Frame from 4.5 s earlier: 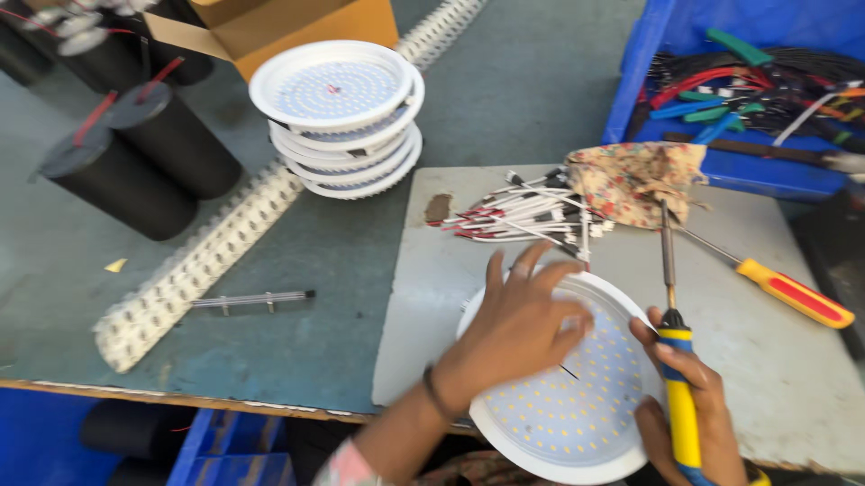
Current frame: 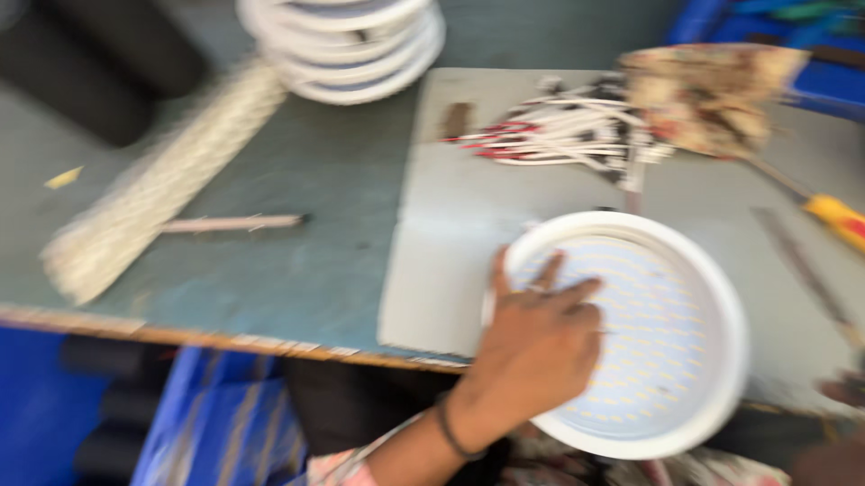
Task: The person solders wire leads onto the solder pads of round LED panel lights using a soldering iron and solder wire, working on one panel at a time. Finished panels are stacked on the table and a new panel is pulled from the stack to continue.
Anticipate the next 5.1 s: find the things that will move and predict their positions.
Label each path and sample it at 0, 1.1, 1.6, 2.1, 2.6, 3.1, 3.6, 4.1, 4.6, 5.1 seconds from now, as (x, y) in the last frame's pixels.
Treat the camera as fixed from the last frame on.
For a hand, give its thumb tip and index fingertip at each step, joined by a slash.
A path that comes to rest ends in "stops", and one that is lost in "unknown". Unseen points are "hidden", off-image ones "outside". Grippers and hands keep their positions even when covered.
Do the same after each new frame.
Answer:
yellow and blue soldering iron: (852, 344) (826, 400) (810, 397) (833, 405) (839, 404) (817, 404) (821, 401) (813, 398) (820, 399) (826, 415)
left hand: (589, 332)/(584, 328) (600, 328)/(596, 323) (599, 330)/(598, 322) (596, 328)/(598, 323) (597, 328)/(595, 326) (602, 329)/(595, 330) stops
right hand: (858, 436)/outside (852, 406)/(852, 399) (832, 396)/(835, 395) (859, 407)/(862, 406) outside (842, 406)/(845, 407) (845, 404)/(846, 395) (837, 401)/(843, 397) (848, 400)/(850, 394) (855, 425)/(854, 409)

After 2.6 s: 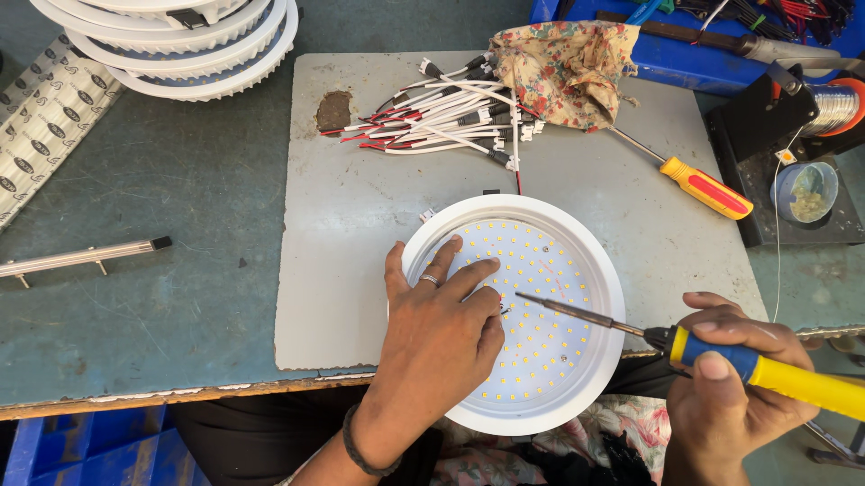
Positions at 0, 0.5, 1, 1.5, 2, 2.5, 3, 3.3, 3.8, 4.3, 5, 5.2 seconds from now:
yellow and blue soldering iron: (692, 348) (677, 351) (679, 348) (673, 347) (678, 346) (682, 363) (679, 358) (672, 355) (687, 357) (691, 323) outside outside
round white LED panel: (504, 315) (506, 316) (509, 313) (509, 313) (510, 314) (509, 315) (509, 314) (509, 314) (508, 314) (508, 316) (478, 290) (484, 295)
left hand: (490, 316)/(488, 314) (494, 316)/(489, 319) (498, 316)/(491, 318) (500, 316)/(492, 318) (500, 315)/(492, 317) (498, 317)/(493, 319) (499, 316)/(492, 318) (499, 316)/(492, 318) (499, 317)/(492, 319) (500, 319)/(495, 317) (406, 233)/(395, 202) (420, 242)/(407, 218)
right hand: (711, 359)/(712, 349) (694, 349)/(697, 348) (696, 348)/(697, 339) (690, 347)/(694, 341) (697, 344)/(699, 338) (702, 368)/(702, 352) (695, 360)/(699, 348) (686, 357)/(689, 345) (708, 364)/(709, 354) (666, 373)/(698, 326) outside outside

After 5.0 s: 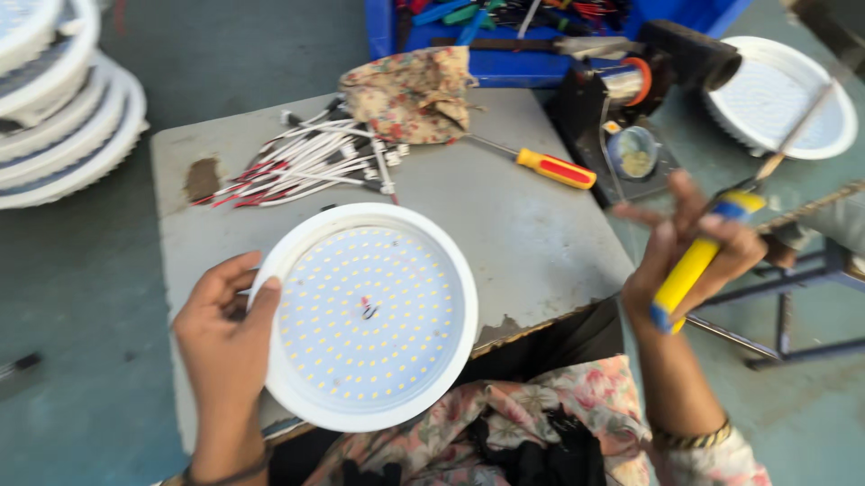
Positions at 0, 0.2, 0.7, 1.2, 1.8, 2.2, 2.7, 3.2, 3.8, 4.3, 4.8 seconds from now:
yellow and blue soldering iron: (734, 209) (744, 149) (686, 130) (687, 128) (675, 232) (554, 255) (424, 292) (391, 306) (486, 311) (534, 302) (514, 303)
round white LED panel: (365, 315) (374, 317) (375, 314) (372, 316) (374, 326) (367, 334) (357, 335) stops
left hand: (277, 281)/(259, 254) (295, 285)/(279, 266) (299, 281)/(285, 266) (299, 284)/(283, 268) (353, 332)/(352, 310) (361, 338)/(357, 325) (354, 339)/(348, 326) (348, 336)/(346, 325) (345, 337)/(342, 331) stops
right hand: (666, 222)/(706, 226) (675, 177)/(703, 157) (644, 155)/(655, 149) (647, 158)/(660, 149) (609, 296)/(697, 244) (500, 327)/(531, 286) (429, 362)/(397, 331) (395, 361)/(361, 350) (479, 364)/(493, 300) (556, 301)/(544, 291) (525, 295)/(521, 289)

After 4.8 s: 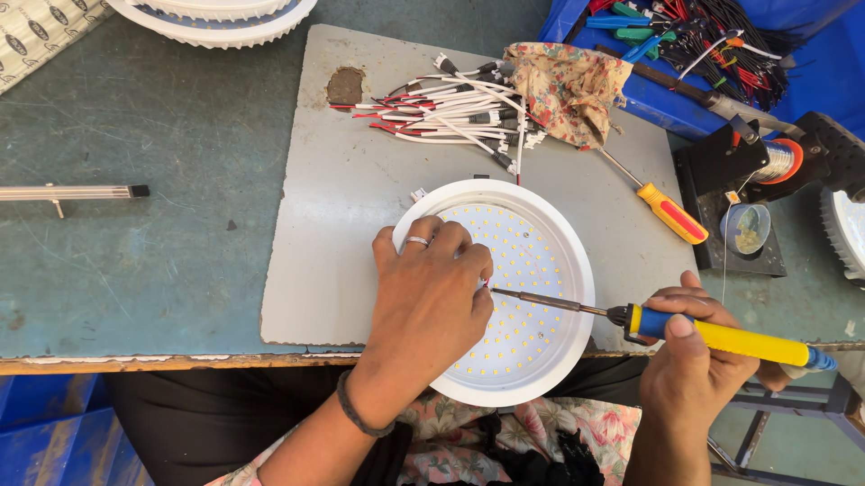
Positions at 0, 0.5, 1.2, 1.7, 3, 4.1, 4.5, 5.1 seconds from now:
yellow and blue soldering iron: (650, 323) (658, 325) (649, 324) (665, 329) (706, 275) (749, 289) (779, 309) (748, 301)
round white LED panel: (491, 292) (493, 292) (494, 291) (497, 292) outside hidden hidden outside
left hand: (476, 290)/(477, 285) (479, 293)/(481, 282) (478, 291)/(480, 284) (480, 292)/(482, 283) outside unknown
right hand: (674, 319)/(659, 312) (681, 328)/(668, 317) (671, 323)/(657, 315) (689, 335)/(673, 321) (677, 309)/(690, 292) (675, 319)/(747, 303) (699, 333)/(777, 319) (675, 325)/(743, 316)

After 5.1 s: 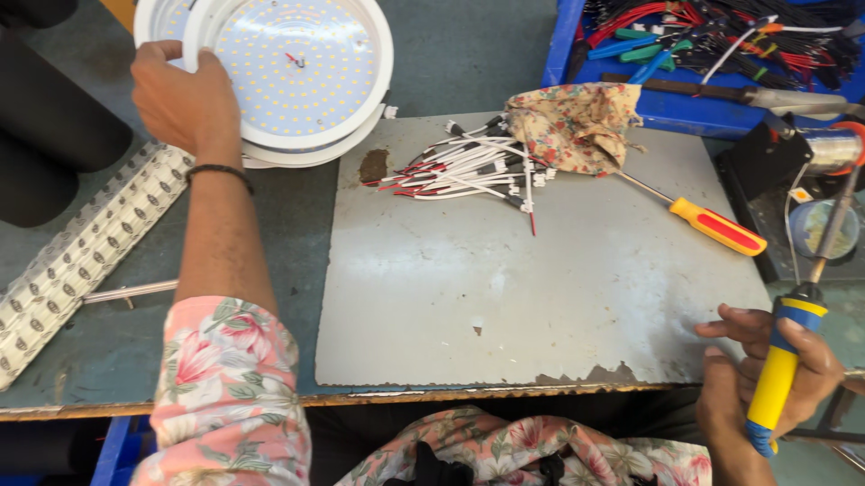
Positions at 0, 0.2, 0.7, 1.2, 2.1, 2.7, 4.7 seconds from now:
yellow and blue soldering iron: (799, 317) (800, 316) (796, 321) (795, 328) (786, 326) outside outside
round white LED panel: (295, 61) (313, 65) (323, 29) (331, 19) (357, 34) (442, 60) (442, 60)
round white LED panel: (295, 92) (312, 91) (322, 57) (324, 42) (347, 55) (435, 88) (435, 88)
round white LED panel: (223, 40) (223, 40) (223, 40) (287, 42) (315, 56) (336, 61) (336, 61)
left hand: (201, 36)/(174, 34) (215, 53)/(188, 38) (262, 59)/(204, 39) (333, 31)/outside (426, 69)/(393, 30) (512, 260)/(512, 208) (492, 356)/(482, 317)
right hand: (720, 350)/(791, 336) (716, 348)/(784, 337) (716, 356)/(782, 332) (714, 349)/(775, 343) (718, 357)/(777, 340) (816, 384)/outside outside

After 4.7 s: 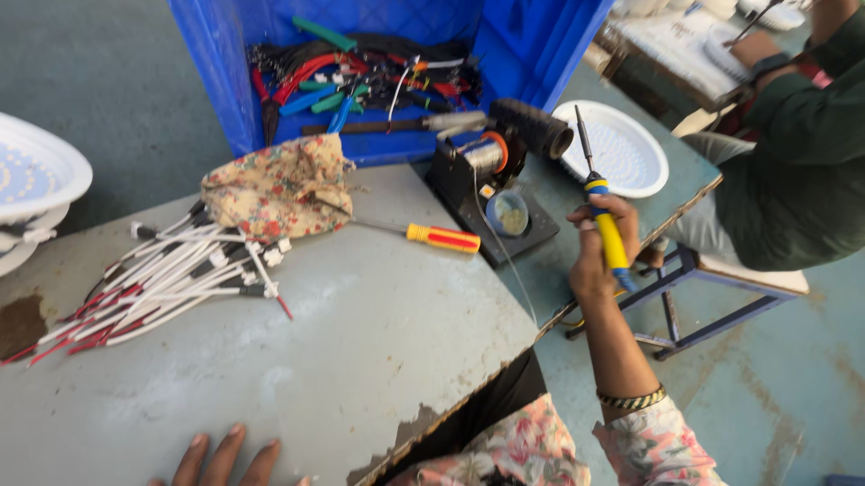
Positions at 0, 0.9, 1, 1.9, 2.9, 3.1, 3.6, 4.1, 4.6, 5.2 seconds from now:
yellow and blue soldering iron: (599, 196) (575, 160) (575, 160) (575, 160) (575, 160) (575, 160) (575, 160) hidden hidden hidden
round white LED panel with black clips: (612, 150) (612, 150) (612, 150) (612, 150) hidden hidden (293, 340) (265, 399) (195, 458) outside
yellow and red screwdriver: (420, 234) (420, 234) (420, 234) (420, 234) (420, 234) (420, 234) (420, 234) (437, 252) (395, 450) (394, 465)
left hand: (300, 476)/(270, 440) (293, 484)/(263, 449) (292, 484)/(260, 449) outside/(266, 461) outside/(276, 484) outside/(375, 480) outside outside outside outside
right hand: (588, 223)/(600, 199) (575, 205)/(559, 185) (596, 252)/(567, 236) (631, 240)/(618, 226) unknown

